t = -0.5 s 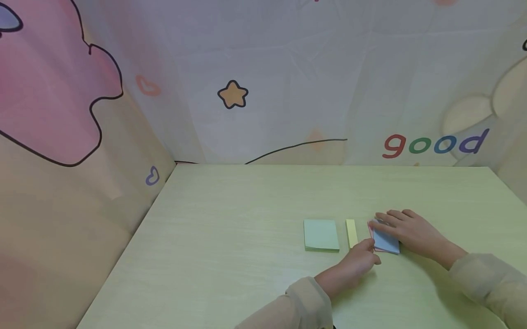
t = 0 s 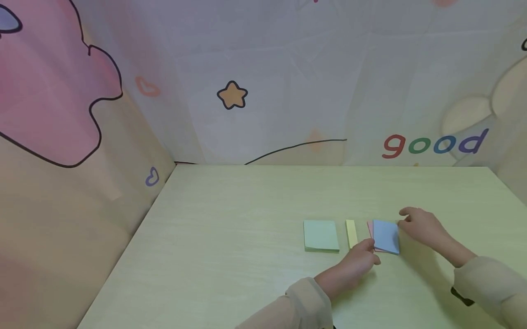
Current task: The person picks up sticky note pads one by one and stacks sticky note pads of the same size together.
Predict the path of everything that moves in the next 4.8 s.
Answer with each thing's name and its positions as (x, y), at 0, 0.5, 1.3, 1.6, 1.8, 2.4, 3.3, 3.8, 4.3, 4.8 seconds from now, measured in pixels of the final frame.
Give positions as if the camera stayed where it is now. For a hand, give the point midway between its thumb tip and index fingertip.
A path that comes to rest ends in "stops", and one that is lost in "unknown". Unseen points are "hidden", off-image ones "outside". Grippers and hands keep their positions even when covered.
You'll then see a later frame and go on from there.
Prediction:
right hand: (392, 215) (391, 231) (388, 229) (389, 224) (388, 224) (387, 224) (388, 227) stops

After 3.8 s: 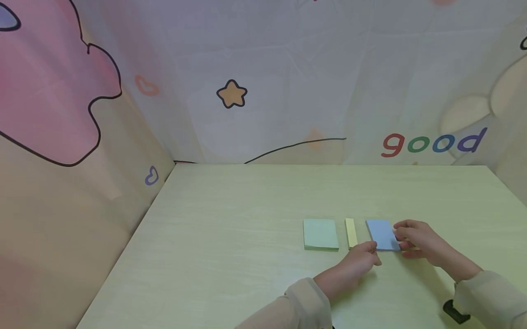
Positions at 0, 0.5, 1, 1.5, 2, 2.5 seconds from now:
left hand: (375, 247) (375, 247) (374, 248) (367, 252) (359, 259) (338, 259)

